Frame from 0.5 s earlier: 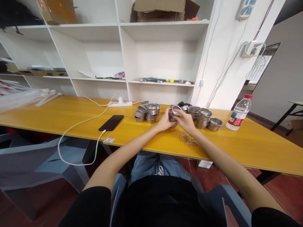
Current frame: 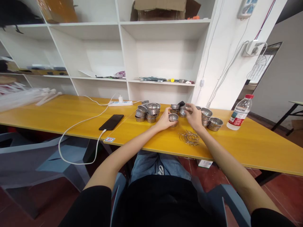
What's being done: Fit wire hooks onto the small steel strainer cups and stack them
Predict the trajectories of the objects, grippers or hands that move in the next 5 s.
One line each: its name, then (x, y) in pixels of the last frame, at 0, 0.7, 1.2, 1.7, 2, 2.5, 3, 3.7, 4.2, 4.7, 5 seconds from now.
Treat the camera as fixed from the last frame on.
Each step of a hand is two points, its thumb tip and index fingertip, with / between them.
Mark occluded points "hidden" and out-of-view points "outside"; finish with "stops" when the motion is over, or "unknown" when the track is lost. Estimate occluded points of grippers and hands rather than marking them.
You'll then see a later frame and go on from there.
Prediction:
small steel strainer cup: (173, 117) (173, 115) (175, 125) (174, 125) (172, 125) stops
thin wire hook: hidden hidden hidden hidden hidden hidden hidden (185, 134) (184, 127) (181, 120) (179, 117)
left hand: (177, 122)/(172, 109) (176, 120)/(175, 110) (179, 131)/(177, 125) (176, 130)/(176, 124) (174, 129)/(174, 124) (177, 127)/(174, 122) (176, 123)/(172, 121) (177, 122)/(172, 122) (176, 122)/(172, 121) (176, 121)/(172, 118) (178, 122)/(174, 120)
right hand: (185, 111)/(184, 105) (181, 118)/(178, 114) (182, 114)/(180, 115) (182, 121)/(181, 120) (181, 125)/(180, 122) (178, 122)/(180, 121) (180, 133)/(183, 132) (186, 137)/(187, 136) (184, 129)/(185, 129) (180, 119)/(183, 118) (179, 114)/(182, 114)

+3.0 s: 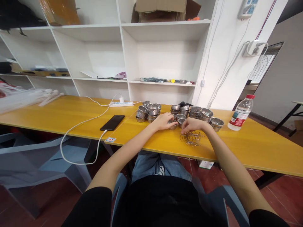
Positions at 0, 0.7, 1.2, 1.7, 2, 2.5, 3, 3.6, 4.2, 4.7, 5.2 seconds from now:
thin wire hook: hidden (185, 134) (184, 128) (182, 120) (180, 118) (178, 118) (173, 116) stops
left hand: (177, 123)/(172, 122) (177, 123)/(172, 122) (177, 123)/(173, 121) (177, 121)/(173, 119) (178, 123)/(175, 121) (176, 121)/(175, 122) (173, 115)/(172, 116) (172, 114)/(169, 117) (170, 113)/(167, 116) (170, 111)/(168, 114) (170, 112)/(169, 114)
right hand: (181, 134)/(184, 133) (187, 137)/(188, 137) (185, 130)/(185, 129) (180, 119)/(184, 119) (179, 114)/(182, 115) (178, 113)/(181, 113) (178, 116)/(173, 116) (180, 116)/(176, 116) (181, 114)/(178, 111) (179, 117)/(175, 114) (180, 117)/(176, 114)

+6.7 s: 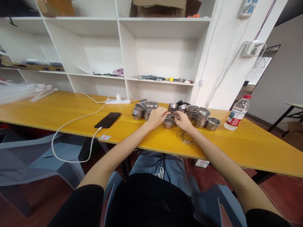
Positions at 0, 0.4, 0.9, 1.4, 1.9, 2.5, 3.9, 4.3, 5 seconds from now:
left hand: (170, 112)/(166, 115) (169, 112)/(168, 114) (168, 113)/(168, 115) (170, 115)/(169, 116) (173, 125)/(167, 116) (170, 125)/(170, 114) (170, 128)/(173, 116) (172, 126)/(171, 117) (173, 126)/(173, 114)
right hand: (176, 117)/(172, 114) (175, 113)/(173, 112) (179, 104)/(174, 114) (172, 117)/(172, 117) (174, 112)/(175, 114) (173, 112)/(174, 117) (178, 111)/(185, 115) stops

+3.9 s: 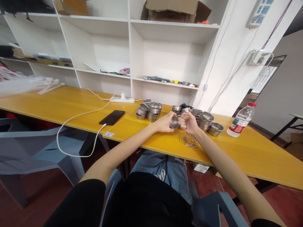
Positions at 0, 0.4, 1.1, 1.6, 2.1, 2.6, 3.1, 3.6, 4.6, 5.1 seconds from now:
right hand: (183, 114)/(189, 119) (181, 114)/(187, 119) (183, 113)/(188, 118) (183, 111)/(189, 118) (184, 109)/(189, 118) (182, 112)/(188, 120) (179, 112)/(186, 118) (177, 115)/(179, 119) (176, 121)/(182, 122) (175, 122)/(181, 123)

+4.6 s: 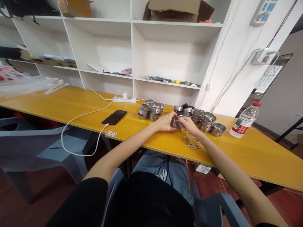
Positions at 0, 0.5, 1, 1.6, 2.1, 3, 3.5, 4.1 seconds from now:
left hand: (177, 130)/(177, 117) (177, 131)/(178, 118) (177, 132)/(178, 119) (179, 134)/(177, 122) (181, 132)/(176, 125) (173, 119)/(173, 121) (177, 119)/(175, 119) (180, 133)/(179, 117)

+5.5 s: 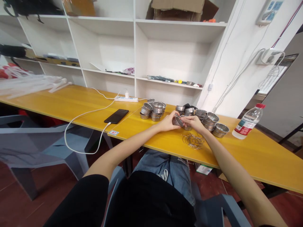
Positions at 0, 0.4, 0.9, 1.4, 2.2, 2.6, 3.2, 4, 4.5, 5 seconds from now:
left hand: (180, 128)/(180, 116) (180, 128)/(180, 116) (181, 128)/(179, 115) (180, 128)/(179, 114) (180, 131)/(180, 117) (179, 131)/(180, 116) (178, 130)/(182, 122) (179, 129)/(180, 122) stops
right hand: (181, 119)/(180, 120) (182, 117)/(182, 122) (182, 114)/(186, 124) (182, 118)/(179, 117) (179, 124)/(176, 122) (179, 120)/(178, 120) (177, 122)/(179, 124) stops

